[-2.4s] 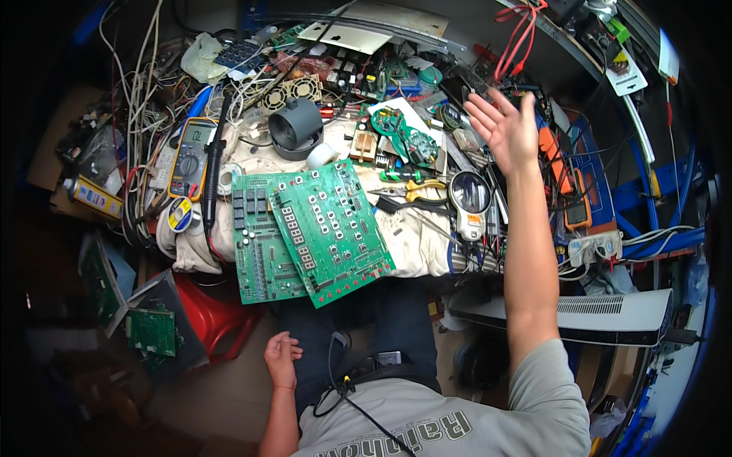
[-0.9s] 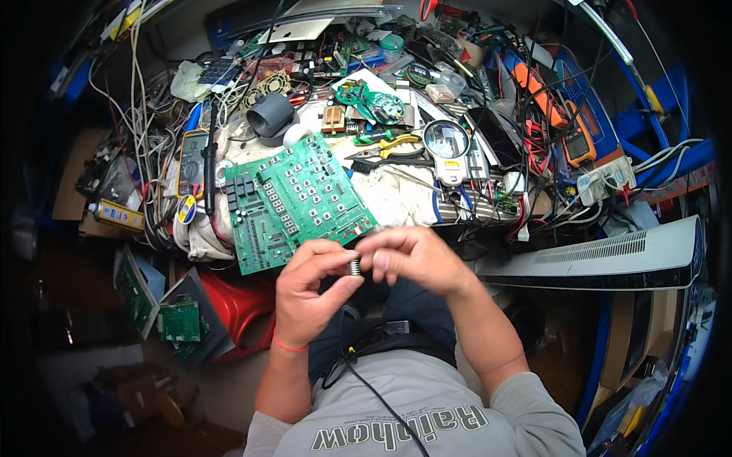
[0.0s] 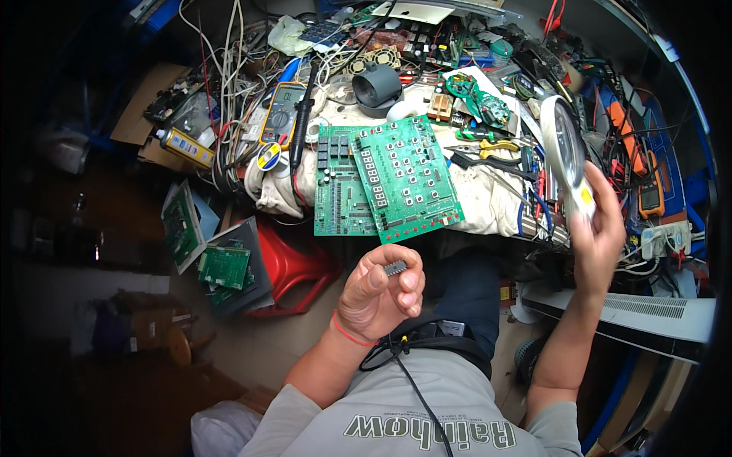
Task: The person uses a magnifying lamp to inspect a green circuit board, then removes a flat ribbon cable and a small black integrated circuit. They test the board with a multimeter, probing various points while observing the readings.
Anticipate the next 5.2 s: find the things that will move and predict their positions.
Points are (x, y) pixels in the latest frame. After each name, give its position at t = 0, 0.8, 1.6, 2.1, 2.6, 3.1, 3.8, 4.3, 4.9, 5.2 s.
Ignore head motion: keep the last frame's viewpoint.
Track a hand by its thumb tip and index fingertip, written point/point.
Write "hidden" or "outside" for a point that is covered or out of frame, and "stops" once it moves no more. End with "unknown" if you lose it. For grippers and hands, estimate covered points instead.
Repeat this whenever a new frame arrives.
small black integrated circuit chip: (395, 268) (399, 295) (396, 292) (398, 292) (397, 291) (398, 290) (398, 288) (407, 285) (402, 298) (401, 302)
white handheld magnifying lamp: (568, 160) (518, 413) (521, 424) (524, 426) (529, 425) (529, 428) (527, 419) (531, 420) (527, 408) (523, 411)
left hand: (359, 275)/(409, 255) (353, 303)/(410, 274) (350, 297)/(409, 274) (356, 303)/(408, 270) (371, 314)/(399, 261) (375, 314)/(397, 258) (378, 311)/(396, 255) (418, 314)/(402, 266) (420, 315)/(391, 278) (422, 315)/(387, 290)
right hand: (577, 211)/(587, 168) (588, 445)/(550, 382) (561, 456)/(554, 403) (562, 450)/(553, 394) (560, 442)/(556, 391) (554, 450)/(552, 398) (527, 456)/outside (523, 432)/(536, 451) (494, 449)/outside (496, 447)/(526, 449)

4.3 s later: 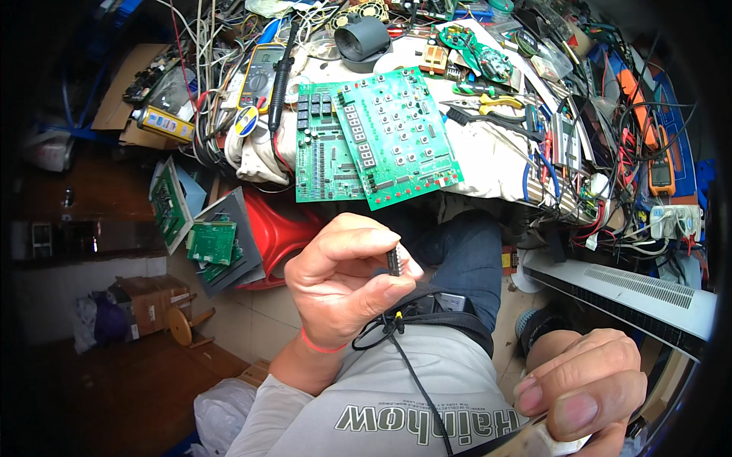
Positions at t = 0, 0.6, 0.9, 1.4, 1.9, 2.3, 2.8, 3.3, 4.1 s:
small black integrated circuit chip: (393, 262) (387, 277) (386, 283) (385, 277) (386, 275) (387, 241) (420, 231) (422, 249) (426, 279)
white handheld magnifying lamp: (538, 443) (536, 441) (531, 443) (526, 446) (527, 447) (588, 107) (524, 124) stops
left hand: (407, 296)/(386, 238) (411, 296)/(372, 254) (414, 297)/(367, 269) (413, 288)/(364, 263) (413, 290)/(365, 263) (404, 252)/(376, 234) (433, 238)/(414, 224) (439, 254)/(443, 245) (424, 295)/(427, 264)
right hand: (525, 440)/outside outside outside outside outside (587, 136)/(611, 124) (524, 151)/(547, 130) (440, 257)/(441, 234) (433, 288)/(431, 271)

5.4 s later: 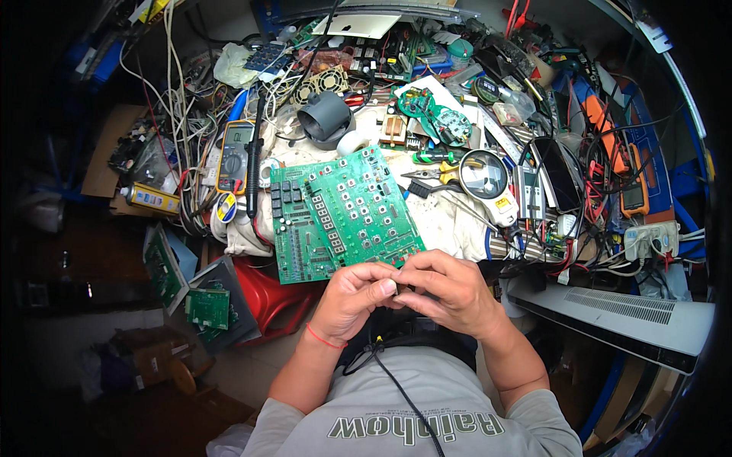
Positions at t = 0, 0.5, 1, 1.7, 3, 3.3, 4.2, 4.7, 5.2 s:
small black integrated circuit chip: (397, 287) (410, 293) (410, 292) (411, 283) (409, 292) stops
left hand: (387, 283)/(400, 275) (399, 289)/(411, 280) (401, 290)/(412, 282) (401, 285)/(413, 277) (400, 286)/(412, 279) (400, 287)/(411, 281) (406, 291)/(417, 286) (404, 287)/(417, 282) (403, 283)/(416, 276)
right hand: (401, 297)/(398, 272) (414, 302)/(410, 277) (415, 301)/(412, 278) (417, 292)/(415, 272) (414, 300)/(414, 279) (415, 300)/(414, 280) (417, 300)/(419, 280) stops

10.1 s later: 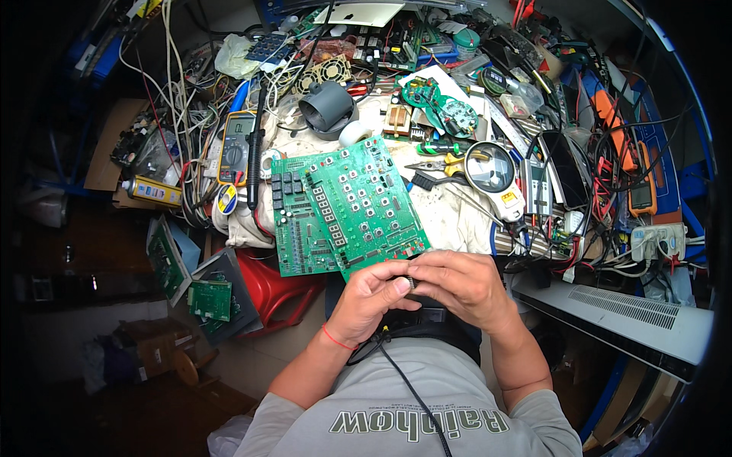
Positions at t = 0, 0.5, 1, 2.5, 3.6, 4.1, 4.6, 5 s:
small black integrated circuit chip: (409, 281) (442, 210) hidden hidden (431, 205) stops
left hand: (402, 279)/(417, 268) (393, 288)/(405, 282) (389, 285)/(402, 282) (387, 280)/(401, 280) (323, 257)/(344, 269) (314, 258)/(333, 271) (327, 260)/(344, 271) (347, 260)/(363, 272)
right hand: (418, 288)/(417, 268) (447, 219)/(446, 205) (442, 211)/(445, 202) (440, 215)/(431, 200) (438, 216)/(443, 213) (447, 218)/(449, 214) (447, 221)/(449, 217) (446, 221)/(448, 220)

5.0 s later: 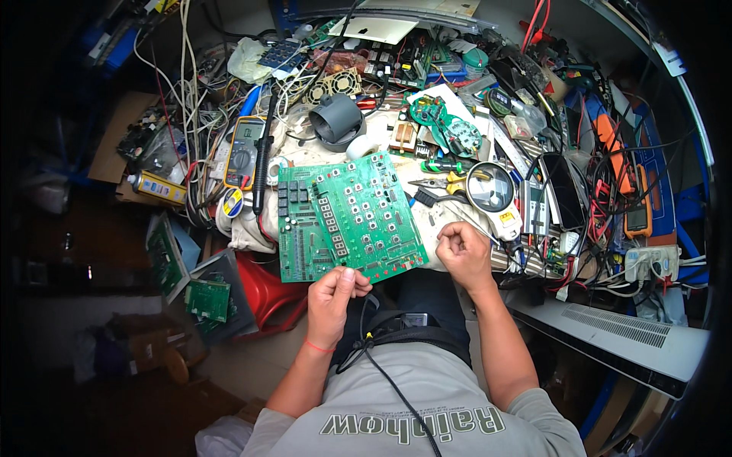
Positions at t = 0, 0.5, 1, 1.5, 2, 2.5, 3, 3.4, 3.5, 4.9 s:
red multimeter probe: hidden hidden hidden (267, 226) (265, 221) (202, 269) (184, 286) (221, 277) (217, 282) (371, 319)
black multimeter probe: hidden hidden hidden hidden hidden hidden (178, 294) (203, 290) (198, 299) hidden
left hand: (348, 270)/(363, 282) (335, 263)/(351, 273) (238, 251)/(255, 247) (263, 238)/(264, 231) (265, 233)/(260, 230) (213, 295)/(207, 286) (206, 307)/(202, 298) (216, 307)/(214, 301) (216, 320)/(211, 311) (281, 290)/(287, 285)
right hand: (445, 237)/(447, 236) (448, 232)/(445, 231) (459, 224)/(451, 234) (454, 227)/(451, 237) (453, 228)/(451, 239) (454, 229)/(451, 237) (456, 227)/(450, 234) (411, 277)/(407, 276) (380, 306)/(375, 295) (364, 350)/(350, 342)

